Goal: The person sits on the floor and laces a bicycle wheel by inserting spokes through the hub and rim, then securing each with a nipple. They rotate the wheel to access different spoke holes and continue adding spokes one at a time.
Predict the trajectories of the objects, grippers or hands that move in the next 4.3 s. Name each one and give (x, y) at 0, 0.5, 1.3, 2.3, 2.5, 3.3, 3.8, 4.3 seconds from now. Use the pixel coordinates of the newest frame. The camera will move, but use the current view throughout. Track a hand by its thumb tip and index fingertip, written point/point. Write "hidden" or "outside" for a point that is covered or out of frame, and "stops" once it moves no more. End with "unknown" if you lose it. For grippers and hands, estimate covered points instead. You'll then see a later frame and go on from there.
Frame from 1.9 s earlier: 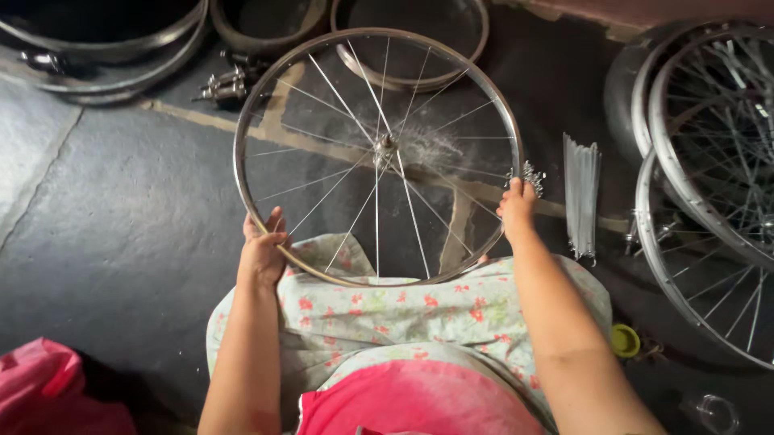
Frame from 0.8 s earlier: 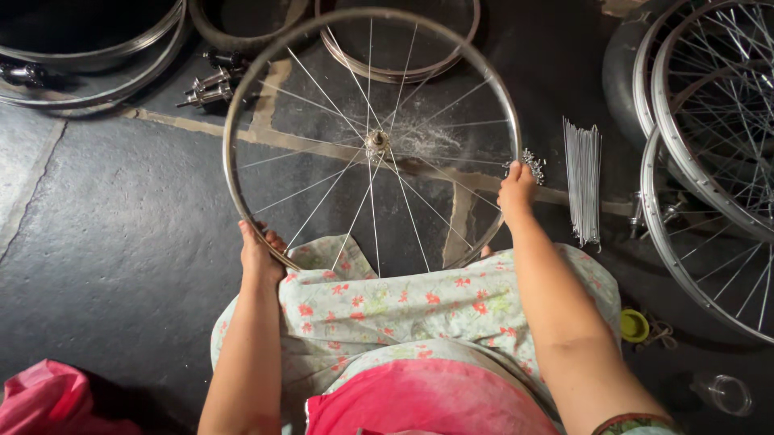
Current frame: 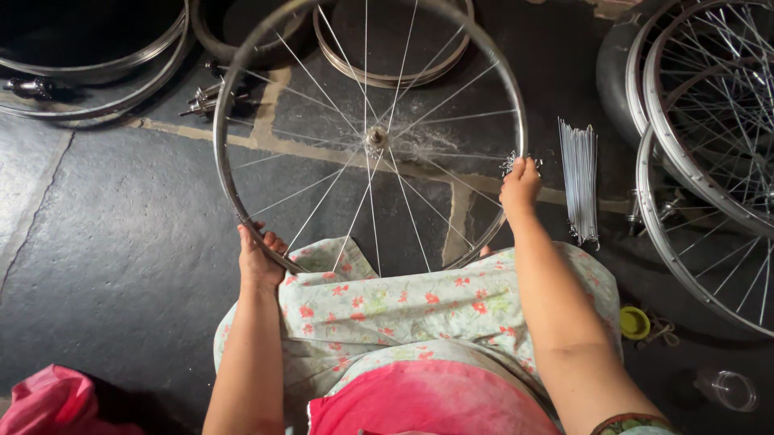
partly laced silver bicycle wheel: (373, 135) (373, 152) (375, 154) (375, 151) (375, 150) (429, 117) (381, 159) (346, 207)
left hand: (236, 222)/(261, 223) (242, 220)/(265, 220) (247, 220)/(269, 221) (252, 223)/(264, 221) (256, 228)/(258, 221) (337, 203)/(369, 219) (380, 234)/(416, 245) (259, 190)/(307, 158)
right hand: (518, 154)/(510, 162) (506, 160)/(502, 170) (507, 156)/(506, 161) (498, 165)/(503, 169) (501, 161)/(500, 176) (606, 234)/(699, 35) (347, 235)/(398, 63) (254, 249)/(322, 80)

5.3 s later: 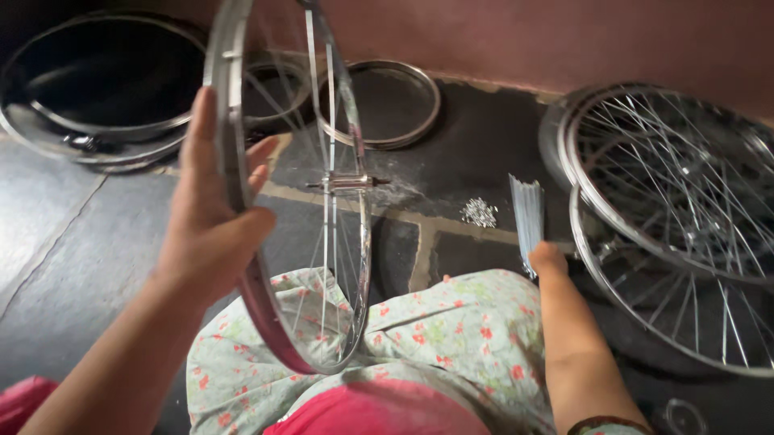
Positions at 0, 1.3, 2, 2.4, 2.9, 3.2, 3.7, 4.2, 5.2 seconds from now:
partly laced silver bicycle wheel: (308, 179) (314, 184) (332, 171) (313, 185) (312, 185) (317, 184) (311, 185) (306, 184) (313, 178)
thin steel spoke: hidden (475, 186) (425, 183) (417, 188) (368, 197) (234, 236) (251, 206) (295, 196) hidden
left hand: (261, 218)/(201, 90) (262, 184)/(211, 68) (277, 194)/(208, 99) (327, 221)/(323, 207) (283, 218)/(286, 217) (130, 249)/(136, 248) (152, 214)/(154, 217) (210, 192)/(216, 183) (217, 223)/(222, 183)
right hand: (528, 248)/(535, 243) (444, 196)/(447, 196) (379, 187)/(383, 185) (371, 208)/(374, 199) (369, 205)/(380, 176) stops

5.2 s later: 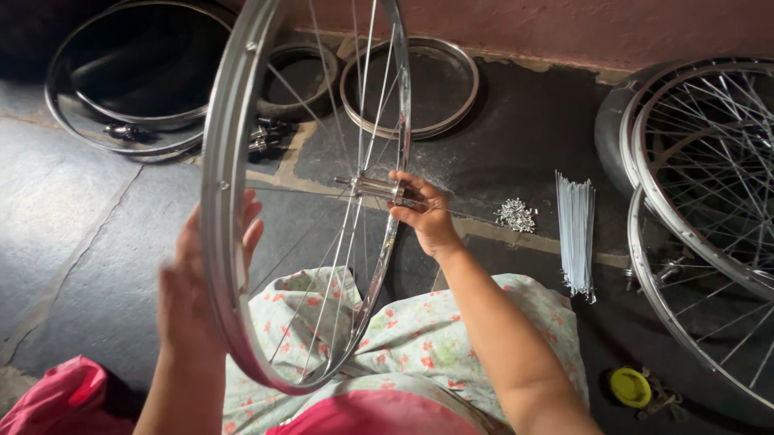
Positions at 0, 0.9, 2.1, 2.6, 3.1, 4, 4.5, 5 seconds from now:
partly laced silver bicycle wheel: (321, 187) (315, 200) (284, 154) (338, 158) (317, 156) stops
thin steel spoke: hidden hidden hidden (546, 154) (485, 196) (478, 195) (474, 190) (430, 183)
left hand: (200, 251)/(215, 199) (254, 331)/(222, 289) (182, 234)/(143, 151) (213, 215)/(175, 128) (185, 229)/(141, 152) (185, 232)/(141, 154) stops
right hand: (392, 212)/(397, 176) (588, 207)/(613, 211) (581, 242)/(587, 241) (518, 193)/(517, 182) (522, 208)/(506, 201) (523, 204)/(506, 201) (525, 203)/(507, 199) (491, 210)/(483, 200)

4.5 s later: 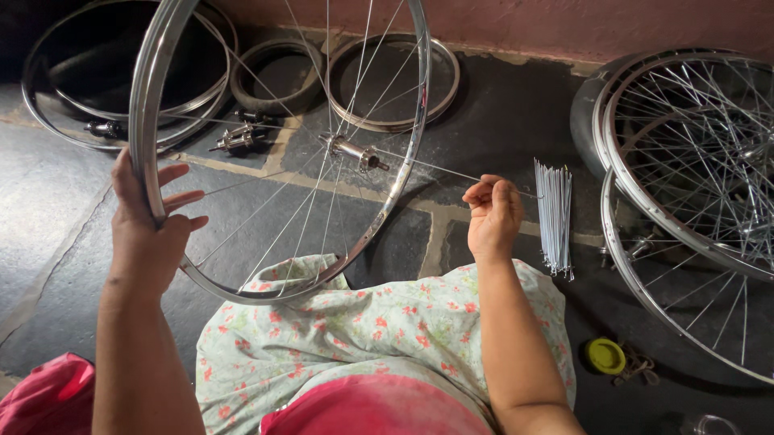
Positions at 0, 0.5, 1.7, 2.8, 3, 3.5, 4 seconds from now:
partly laced silver bicycle wheel: (305, 145) (304, 142) (331, 151) (291, 168) (296, 170) (296, 172) (305, 165)
thin steel spoke: (456, 173) (415, 168) (365, 154) (260, 124) (262, 117) (265, 94) hidden
left hand: (177, 221)/(135, 141) (180, 220)/(135, 143) (224, 244)/(236, 214) (193, 85)/(198, 91) (245, 61)/(200, 84) (248, 53)/(258, 46) (236, 179)/(254, 167)
right hand: (504, 183)/(488, 180) (472, 191)/(465, 182) (377, 163)/(387, 152) (351, 191)/(364, 165) (354, 190)/(366, 164) (353, 192)/(366, 166) (367, 175)/(360, 155)

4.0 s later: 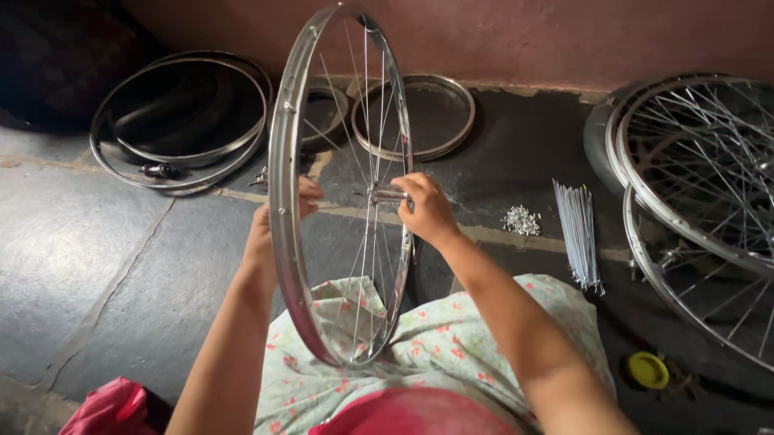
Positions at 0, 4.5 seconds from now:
right hand: (404, 200)/(398, 182) (432, 169)/(438, 178)

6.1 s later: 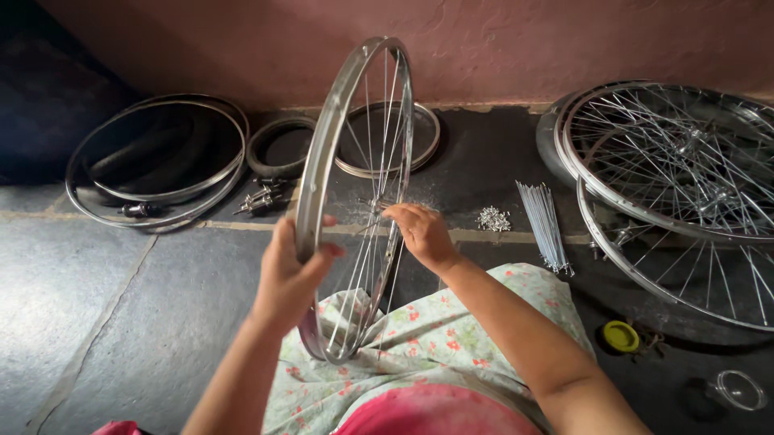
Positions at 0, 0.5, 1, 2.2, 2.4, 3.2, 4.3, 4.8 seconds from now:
partly laced silver bicycle wheel: (360, 203) (355, 193) (348, 170) (364, 139) (365, 155) (368, 201) (369, 200) (377, 198)
thin steel spoke: hidden hidden (400, 233) (404, 194) (403, 221) hidden hidden hidden
small silver spoke nipple: hidden hidden hidden hidden (481, 222) hidden hidden (463, 268)
left hand: (326, 251)/(319, 225) (323, 277)/(317, 248) (316, 242)/(314, 210) (332, 139)/(342, 117) (346, 175)/(353, 153) (437, 280)/(429, 256) (412, 259)/(418, 257) (423, 256)/(427, 253)
right hand: (398, 219)/(388, 212) (385, 227)/(379, 208) (516, 228)/(513, 224) (505, 201)/(503, 200) (478, 202)/(477, 204) (423, 359)/(420, 353) (426, 361)/(422, 352) (465, 271)/(468, 259)

